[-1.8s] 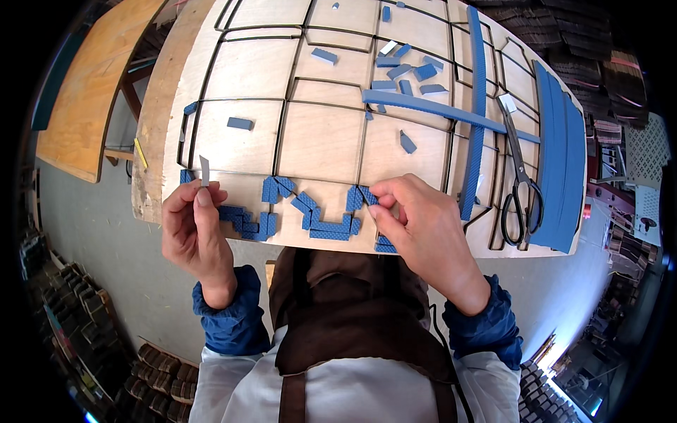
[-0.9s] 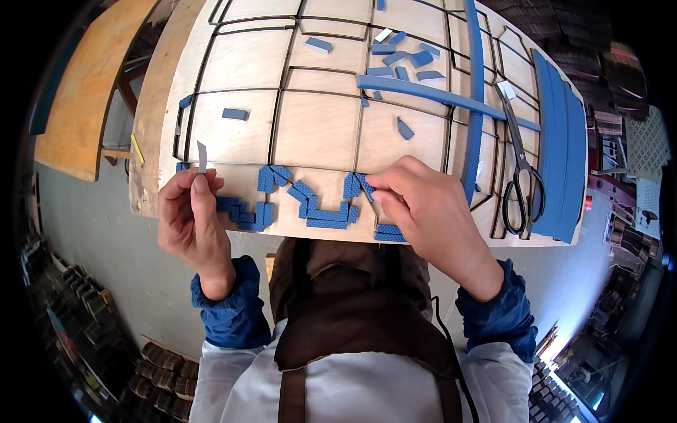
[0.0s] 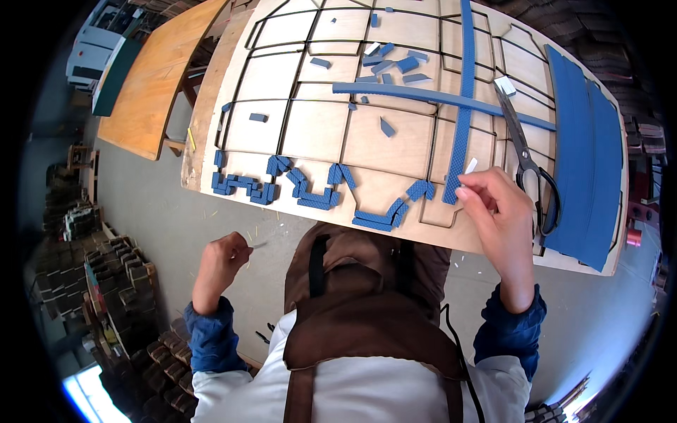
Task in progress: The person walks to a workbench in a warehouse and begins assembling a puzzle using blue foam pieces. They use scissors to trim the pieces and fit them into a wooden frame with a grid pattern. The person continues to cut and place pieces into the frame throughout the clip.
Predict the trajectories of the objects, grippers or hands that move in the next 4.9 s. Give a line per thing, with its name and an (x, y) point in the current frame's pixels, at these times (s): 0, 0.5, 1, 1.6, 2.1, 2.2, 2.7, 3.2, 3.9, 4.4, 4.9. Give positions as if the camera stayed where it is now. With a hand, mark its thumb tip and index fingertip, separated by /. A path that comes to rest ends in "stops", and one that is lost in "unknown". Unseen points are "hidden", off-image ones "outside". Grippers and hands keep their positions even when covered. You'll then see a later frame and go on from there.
small angled blue foam piece: (387, 127) (387, 127) (389, 128) (385, 139) (406, 163) (400, 170) (372, 187) (369, 173) (365, 195) stops
small blue foam block: (258, 117) (258, 117) (258, 117) (273, 129) (286, 139) (302, 144) stops
left hand: (244, 250)/(244, 244) (310, 265)/(313, 259) (322, 193)/(324, 188) (259, 139)/(262, 119) (279, 149)/(281, 132) (291, 153)/(294, 133) (365, 198)/(365, 183) (369, 199)/(361, 185) (323, 173)/(323, 169) stops
right hand: (462, 193)/(466, 183) (482, 214)/(486, 205) (405, 144)/(406, 133) (400, 152)/(403, 143) (423, 173)/(421, 159) (419, 180)/(417, 166) (387, 200)/(393, 186) (379, 185)/(382, 172) (379, 204)/(385, 195) (375, 200)/(388, 203) (373, 199)/(385, 196)

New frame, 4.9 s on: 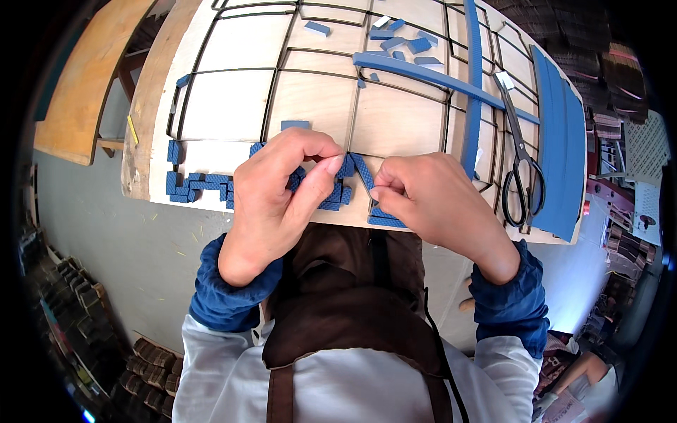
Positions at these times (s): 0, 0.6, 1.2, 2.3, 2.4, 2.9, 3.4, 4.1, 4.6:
small angled blue foam piece: (374, 190) (395, 166) (415, 142) (442, 162) stops
small blue foam block: (295, 126) (295, 126) (295, 126) (388, 182) (397, 186) (430, 200) (403, 204) (396, 203) (395, 202)
left hand: (333, 162)/(332, 154) (328, 157)/(328, 153) (306, 149)/(298, 149) (378, 193)/(393, 176) (410, 209)/(418, 194) (393, 202)/(396, 187) (332, 182)/(331, 175) stops
right hand: (380, 192)/(390, 188) (379, 190)/(390, 191) (425, 156)/(430, 154) (404, 187)/(403, 173) (430, 203)/(429, 191) (439, 211)/(442, 202) (413, 217)/(416, 200) (403, 213)/(406, 199) (405, 211)/(407, 199)

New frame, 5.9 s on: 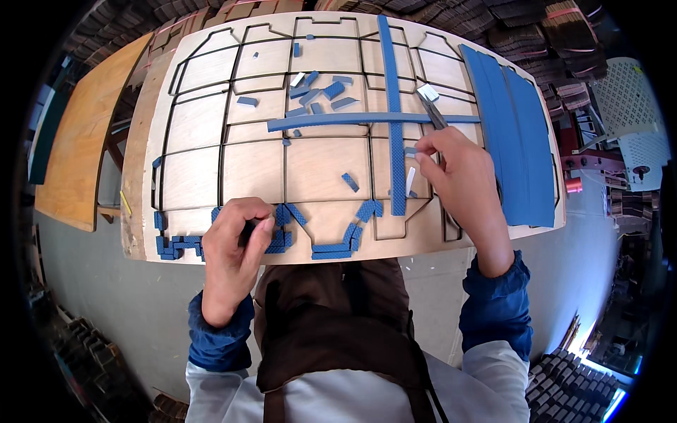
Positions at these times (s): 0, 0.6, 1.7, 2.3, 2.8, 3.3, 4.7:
black scissors: (437, 118) (437, 118) (437, 118) (437, 118) (437, 118) (437, 118) (430, 226)
small angled blue foam piece: (350, 182) (319, 228) (315, 233) (310, 233) (308, 237) (304, 220) (390, 212)
left hand: (264, 219)/(263, 214) (276, 226)/(270, 215) (275, 222)/(272, 214) (279, 220)/(272, 211) (289, 232)/(282, 219) (291, 223)/(293, 206) (366, 206)/(372, 199)
right hand: (416, 158)/(422, 154) (333, 232)/(332, 217) (327, 234)/(332, 226) (320, 228)/(325, 223) (323, 244)/(322, 231) (339, 235)/(337, 214) (410, 277)/(452, 226)

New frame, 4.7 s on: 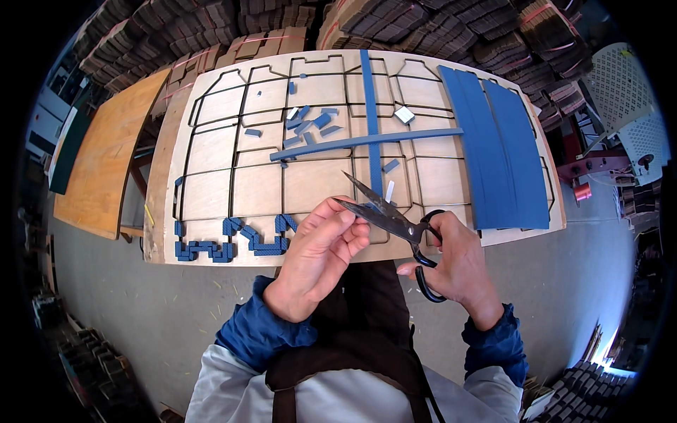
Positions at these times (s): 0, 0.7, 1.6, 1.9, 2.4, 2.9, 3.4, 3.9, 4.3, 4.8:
black scissors: (410, 231) (406, 232) (434, 176) stops
small angled blue foam piece: (362, 213) (360, 214) (366, 230) (364, 231) (372, 237) (372, 246) (358, 235) (363, 232) (356, 229) (321, 236)
left hand: (344, 211)/(350, 205) (344, 213)/(351, 204) (357, 233)/(358, 219) (356, 233)/(356, 221) (361, 236)/(365, 226) (363, 248)/(363, 235) (351, 238)/(348, 227) (361, 241)/(356, 229) (332, 234)/(332, 229) (249, 226)/(247, 223)
right hand: (394, 277)/(433, 230) (390, 272)/(428, 234) (378, 242)/(383, 234) (379, 245)/(383, 238) (387, 247)/(391, 242) (440, 283)/(440, 279) (399, 288)/(394, 278) (374, 256)/(375, 239) (359, 241)/(362, 225) (323, 240)/(327, 232)

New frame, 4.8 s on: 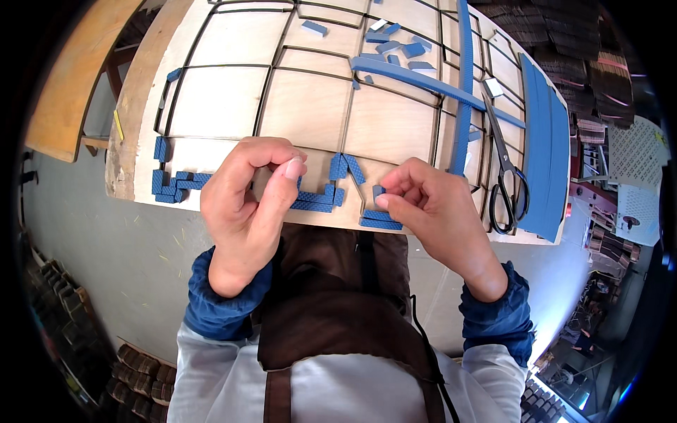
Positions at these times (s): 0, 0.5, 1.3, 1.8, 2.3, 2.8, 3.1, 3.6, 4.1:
small angled blue foam piece: (379, 192) (373, 194) (367, 198) (364, 193) (365, 193) (364, 196) stops
left hand: (292, 164)/(291, 158) (291, 164)/(292, 156) (293, 164)/(292, 156) (297, 163)/(292, 156) (302, 163)/(305, 156) (329, 189)/(340, 177) (328, 186)/(337, 174) (328, 200)/(343, 187) (324, 195)/(339, 179)

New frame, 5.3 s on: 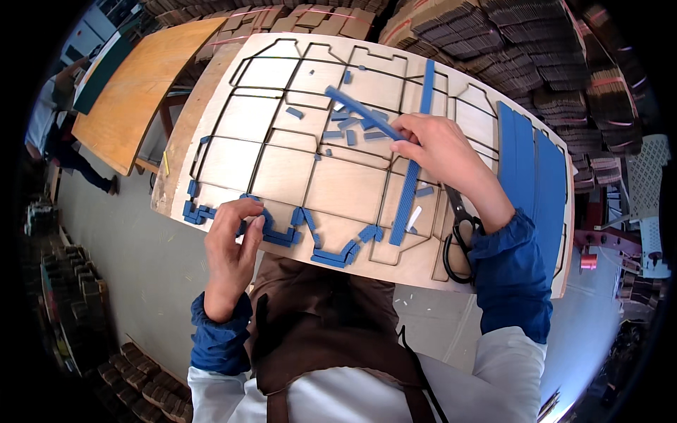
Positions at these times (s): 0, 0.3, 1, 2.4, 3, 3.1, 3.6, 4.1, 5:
long blue foam strip: (402, 137) (408, 127) (395, 153) (390, 145) stops
small blue foam block: (295, 112) (295, 112) (311, 106) (338, 222) (325, 227) (325, 226) (325, 224) (326, 235) (326, 235)
left hand: (259, 219)/(259, 210) (291, 205)/(296, 192) (306, 109)/(310, 107) (287, 183)/(297, 172) (289, 194)/(295, 191) (289, 194)/(295, 191) (297, 212)/(303, 204) (309, 228)/(313, 220) (309, 228)/(313, 218)
right hand: (398, 143)/(401, 133) (401, 135)/(402, 122) (381, 147)/(383, 139) (335, 239)/(340, 230) (327, 241)/(327, 236) (328, 239)/(327, 234) (324, 240)/(323, 233) (334, 237)/(334, 228) (335, 234)/(335, 226)

